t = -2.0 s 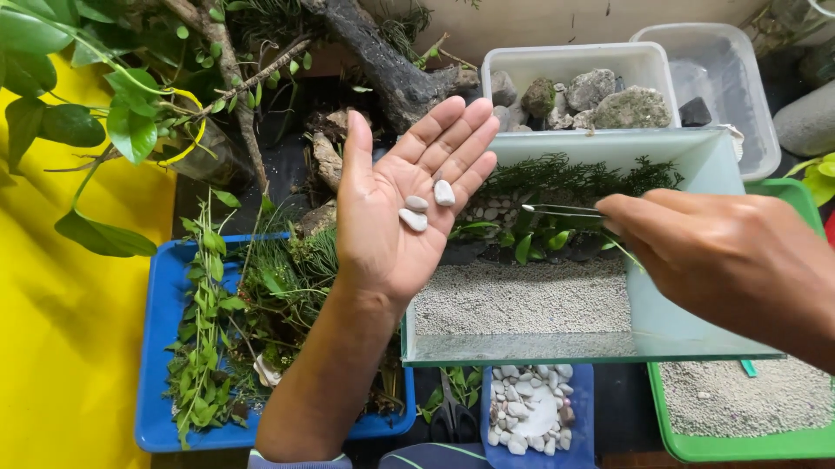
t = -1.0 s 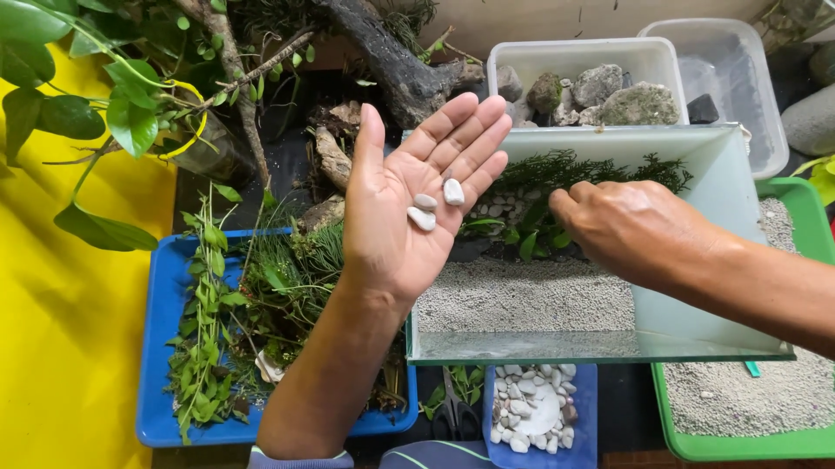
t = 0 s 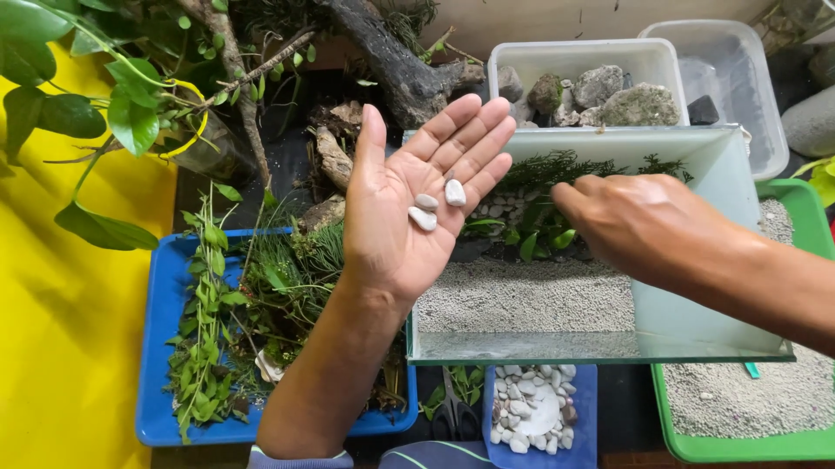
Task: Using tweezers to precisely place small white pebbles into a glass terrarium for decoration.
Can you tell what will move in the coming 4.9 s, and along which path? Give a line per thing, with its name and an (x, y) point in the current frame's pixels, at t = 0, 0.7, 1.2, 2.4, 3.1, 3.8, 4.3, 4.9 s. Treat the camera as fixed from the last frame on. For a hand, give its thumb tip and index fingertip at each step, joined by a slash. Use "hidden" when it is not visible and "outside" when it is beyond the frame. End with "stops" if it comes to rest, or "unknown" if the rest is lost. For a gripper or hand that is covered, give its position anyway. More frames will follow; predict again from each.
curved metal tweezers: hidden (531, 203) (488, 209) hidden hidden hidden hidden hidden
right hand: (595, 215)/(592, 219) (582, 230)/(567, 189) (530, 227)/(522, 206) (611, 216)/(627, 232) (611, 220)/(605, 226) (605, 225)/(603, 239) (606, 224)/(602, 233) (588, 220)/(578, 228)

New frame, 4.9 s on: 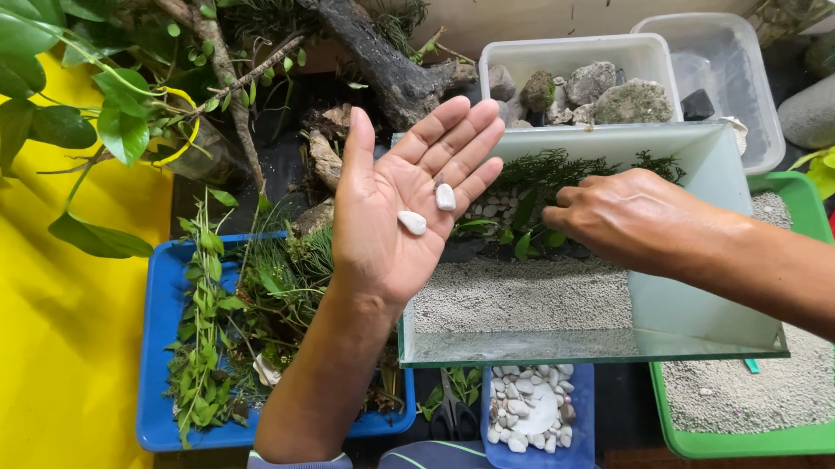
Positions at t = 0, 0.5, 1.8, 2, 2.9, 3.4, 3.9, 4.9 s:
right hand: (583, 218)/(573, 226) (587, 206)/(584, 215) (598, 200)/(592, 208) (592, 203)/(576, 212) (603, 208)/(591, 218) (604, 203)/(593, 219) (599, 189)/(591, 215) (599, 196)/(585, 213)

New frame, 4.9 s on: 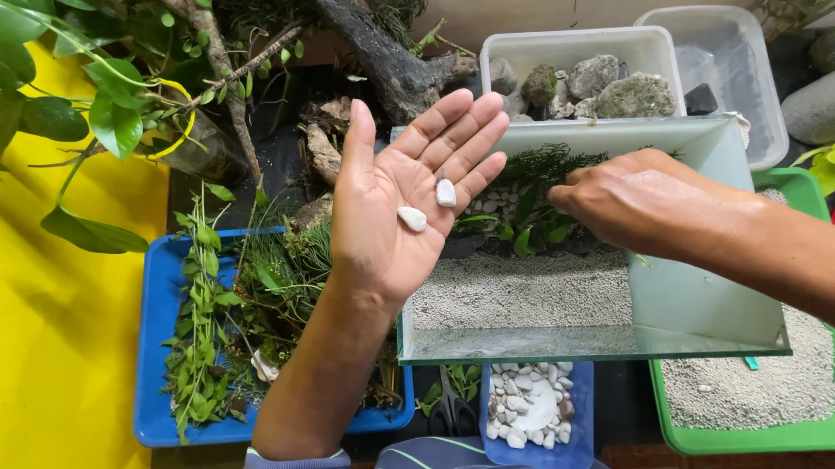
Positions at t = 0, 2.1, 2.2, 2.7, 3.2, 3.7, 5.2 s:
curved metal tweezers: hidden hidden (724, 447) (643, 391) (567, 369) (584, 364) hidden
left hand: (354, 107)/(471, 96) (538, 416)/(502, 467) (574, 442)/(518, 459) (548, 391)/(543, 391) (560, 426)/(557, 422) (559, 422)/(551, 419) (528, 382)/(527, 356)

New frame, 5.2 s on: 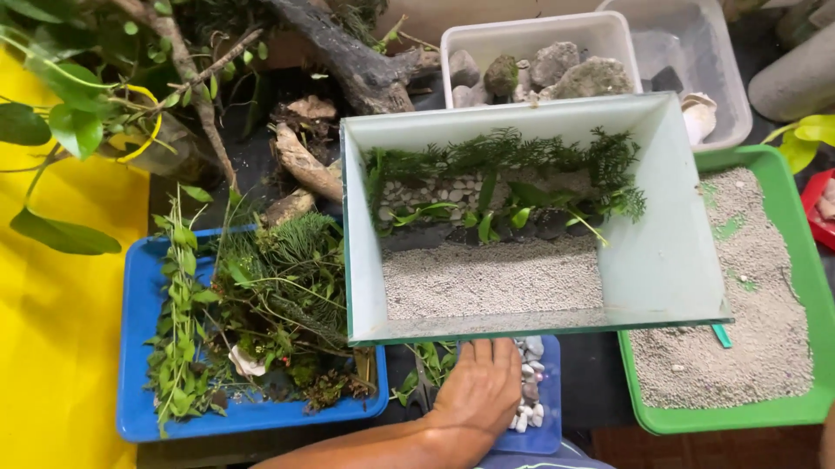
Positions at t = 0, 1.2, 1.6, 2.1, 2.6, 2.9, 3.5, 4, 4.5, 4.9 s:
curved metal tweezers: hidden hidden (631, 218) (618, 229) (590, 222) (585, 226) (572, 215) (558, 211) (560, 213) (560, 222)
left hand: (504, 370)/(504, 345) (521, 374)/(503, 380) (494, 398)/(493, 401) (533, 405)/(494, 404) (511, 415)/(487, 414) (520, 426)/(492, 423) (541, 458)/(532, 425) (529, 457)/(502, 441) (546, 443)/(518, 437) (526, 418)/(513, 422)

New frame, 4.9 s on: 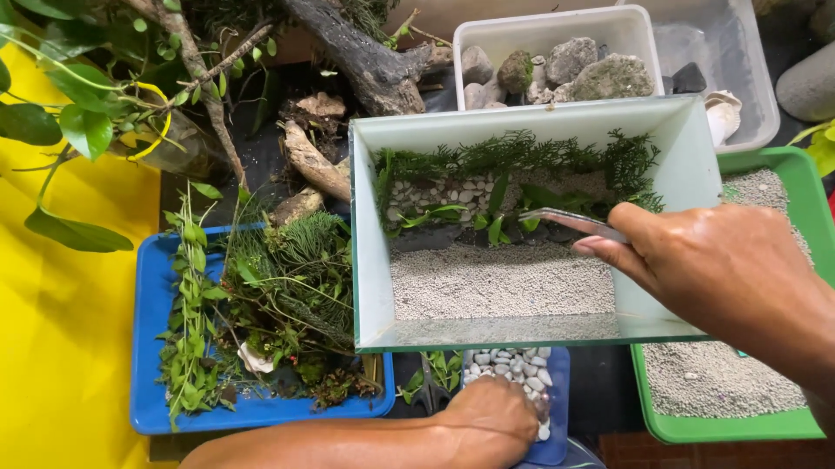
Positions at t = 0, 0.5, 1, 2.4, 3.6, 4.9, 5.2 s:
curved metal tweezers: (574, 221) (569, 213) (570, 211) (582, 207) (596, 213) (599, 196) (596, 165)
handful of white pebbles: hidden hidden hidden (533, 398) (531, 433) (414, 250) (410, 200)
mottled brown stone: hidden hidden hidden hidden (528, 462) (418, 284) (411, 238)
left hand: (533, 417)/(519, 420) (534, 410)/(525, 409) (549, 436)/(534, 422) (574, 357)/(547, 404) (558, 391)/(566, 425) (406, 178)/(450, 227) (387, 131)/(448, 162)
right hand: (590, 256)/(651, 249) (578, 249)/(648, 242) (585, 248)/(647, 244) (599, 240)/(663, 244) (609, 240)/(680, 252) (620, 218)/(682, 240) (621, 194)/(628, 155)

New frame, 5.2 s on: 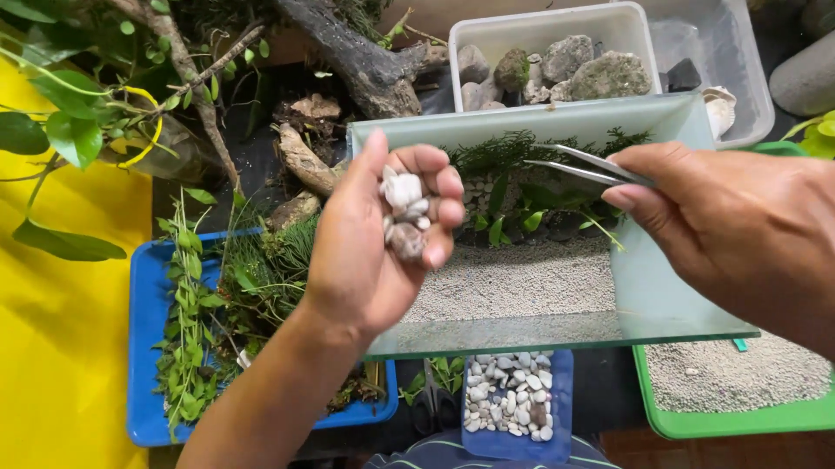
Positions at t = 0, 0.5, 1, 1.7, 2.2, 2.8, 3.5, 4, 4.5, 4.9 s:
curved metal tweezers: (590, 164) (487, 170) (383, 253) (520, 387) (564, 222) (467, 198) (463, 198) (461, 199) (466, 194) (565, 180)
handful of white pebbles: (404, 203) (386, 168) (393, 192) (392, 199) (391, 187) (378, 183) (379, 183) (378, 183) (376, 182) (354, 180)
mottled brown stone: (406, 241) (394, 200) (399, 225) hidden hidden hidden hidden hidden hidden hidden
small oval white pebble: hidden hidden hidden (413, 215) (413, 202) (403, 195) (403, 196) (401, 195) (414, 191) (519, 177)
left hand: (379, 133)/(442, 164) (354, 105)/(414, 122) (367, 128)/(431, 154) (373, 135)/(438, 152) (365, 117)/(437, 130) (349, 119)/(414, 128) (348, 117)/(416, 131) (349, 117)/(413, 131) (348, 116)/(413, 130) (322, 116)/(385, 126)
right hand: (615, 193)/(621, 154) (507, 212)/(523, 166) (428, 237)/(439, 221) (548, 408)/(524, 367) (601, 273)/(586, 228) (494, 227)/(508, 203) (495, 222)/(513, 212) (488, 224)/(520, 222) (503, 223)/(514, 202) (594, 202)/(614, 203)

